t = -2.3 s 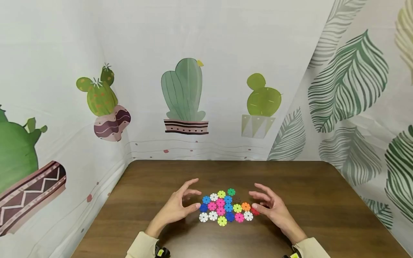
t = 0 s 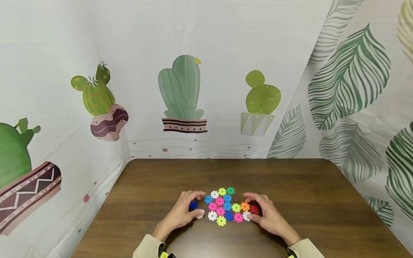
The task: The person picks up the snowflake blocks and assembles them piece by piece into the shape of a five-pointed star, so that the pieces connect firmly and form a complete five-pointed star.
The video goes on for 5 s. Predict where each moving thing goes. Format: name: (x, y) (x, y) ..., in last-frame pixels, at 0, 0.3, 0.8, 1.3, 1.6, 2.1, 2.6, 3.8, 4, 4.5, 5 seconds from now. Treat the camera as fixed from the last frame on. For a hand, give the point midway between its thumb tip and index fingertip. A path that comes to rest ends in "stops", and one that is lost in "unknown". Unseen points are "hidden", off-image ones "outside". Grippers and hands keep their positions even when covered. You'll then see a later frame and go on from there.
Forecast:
dark blue snowflake block: (194, 205) (194, 205) (193, 204) (193, 204) (194, 204) (201, 200) (207, 200) (221, 209) (221, 210) (223, 213) (223, 213)
orange snowflake block: (245, 206) (242, 207) (238, 209) (238, 210) (239, 209) (240, 204) (239, 199) (229, 209) stops
left hand: (205, 204) (199, 204) (199, 204) (199, 204) (199, 203) (205, 201) (209, 201) (222, 208) (223, 209) stops
right hand: (246, 207) (245, 207) (239, 208) (238, 208) (240, 207) (241, 206) (240, 200) (231, 211) stops

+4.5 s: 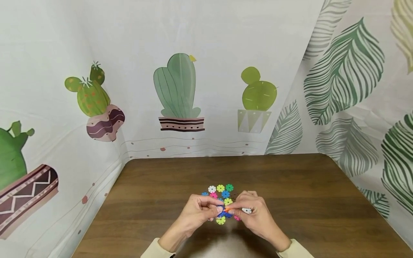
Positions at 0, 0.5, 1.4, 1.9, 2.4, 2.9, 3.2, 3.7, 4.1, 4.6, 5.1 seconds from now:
dark blue snowflake block: (221, 211) (221, 210) (203, 191) (205, 193) (211, 196) (219, 202) (221, 205) (221, 204) (222, 206) stops
orange snowflake block: (228, 209) (228, 210) (209, 190) (211, 191) (216, 191) (223, 196) (226, 198) (225, 198) (227, 200) stops
white snowflake block: (247, 210) (247, 210) (248, 211) (246, 205) (241, 197) (233, 205) (230, 206) (230, 206) (230, 207) stops
left hand: (224, 210) (224, 208) (205, 189) (207, 191) (211, 195) (221, 202) (222, 204) (222, 203) (224, 206) stops
right hand: (229, 212) (229, 209) (244, 213) (243, 207) (240, 199) (233, 206) (231, 209) (230, 209) (230, 209) stops

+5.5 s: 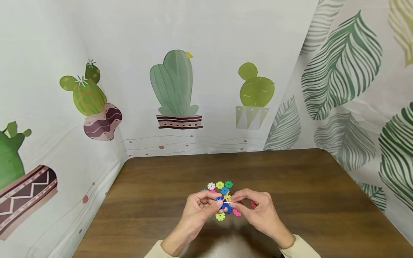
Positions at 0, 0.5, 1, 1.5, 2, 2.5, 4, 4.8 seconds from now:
dark blue snowflake block: (221, 203) (222, 202) (222, 203) (222, 203) (224, 204) (238, 191) (255, 188) (255, 188)
orange snowflake block: (226, 196) (226, 194) (227, 194) (226, 195) (227, 195) (242, 183) (256, 182) (256, 182)
white snowflake block: (228, 203) (229, 202) (229, 201) (228, 202) (229, 201) (244, 188) (261, 185) (261, 185)
left hand: (223, 202) (223, 201) (224, 201) (224, 200) (223, 200) (216, 194) (202, 205) (203, 211)
right hand: (232, 204) (232, 205) (232, 204) (231, 207) (231, 205) (245, 190) (254, 204) (258, 207)

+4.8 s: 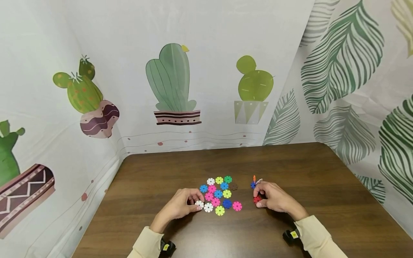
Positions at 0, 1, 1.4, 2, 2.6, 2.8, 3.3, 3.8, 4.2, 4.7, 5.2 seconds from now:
white snowflake block: (199, 205) (208, 196) (213, 196) (221, 199) (223, 203) (224, 204) (225, 206) (223, 201) (215, 192) stops
red snowflake block: (257, 200) (247, 188) (240, 192) (232, 197) (231, 200) (231, 201) (230, 202) (230, 196) (222, 188) stops
pink snowflake block: (237, 206) (237, 206) (237, 206) (237, 206) (237, 206) (237, 206) (237, 206) (237, 206) (237, 206) (237, 202) (233, 193)
left hand: (203, 207) (210, 194) (214, 193) (222, 196) (225, 200) (226, 201) (228, 203) (225, 197) (217, 189) stops
right hand: (257, 202) (245, 189) (240, 193) (234, 198) (232, 202) (232, 204) (231, 204) (232, 198) (237, 207) (238, 203) (234, 195)

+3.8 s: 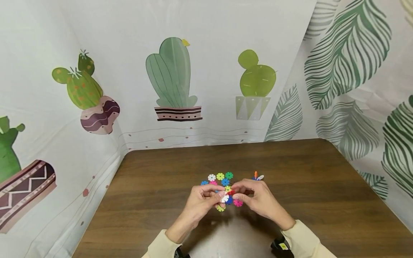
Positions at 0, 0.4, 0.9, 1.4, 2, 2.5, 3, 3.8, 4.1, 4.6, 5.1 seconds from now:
white snowflake block: (224, 197) (217, 188) (216, 187) (218, 187) (221, 193) (221, 200) (215, 181) (234, 179) (247, 188) (251, 191) (242, 201)
red snowflake block: (231, 193) (225, 184) (224, 182) (225, 182) (227, 188) (227, 200) (217, 178) (230, 176) (244, 183) (248, 183) (236, 196)
pink snowflake block: (238, 203) (238, 202) (238, 199) (234, 190) (230, 193) (228, 193) (224, 176) (243, 176) (255, 186) (258, 187) (245, 193)
left hand: (226, 193) (218, 185) (217, 185) (219, 185) (222, 189) (222, 187) (219, 171) (206, 163) (205, 164) (202, 165) (201, 166)
right hand: (233, 195) (238, 203) (239, 199) (235, 192) (231, 195) (230, 195) (228, 180) (252, 177) (265, 188) (266, 187) (243, 175)

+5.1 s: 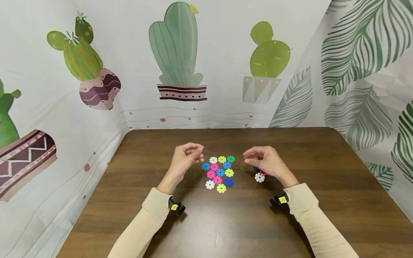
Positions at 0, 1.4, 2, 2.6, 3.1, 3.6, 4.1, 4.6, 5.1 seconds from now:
light blue snowflake block: (206, 166) (206, 168) (210, 165) (219, 164) (221, 163) (221, 166) (218, 159) stops
brown snowflake block: (236, 167) (236, 168) (238, 160) (228, 160) (227, 161) (227, 163) (224, 157) stops
dark blue snowflake block: (229, 183) (229, 183) (229, 183) (229, 183) (229, 183) (229, 183) (228, 183) (229, 183) (229, 172)
left hand: (204, 149) (208, 169) (213, 165) (222, 162) (222, 161) (224, 162) (218, 157) stops
right hand: (246, 160) (238, 168) (239, 159) (230, 159) (228, 162) (227, 164) (228, 178) (229, 182) (230, 170)

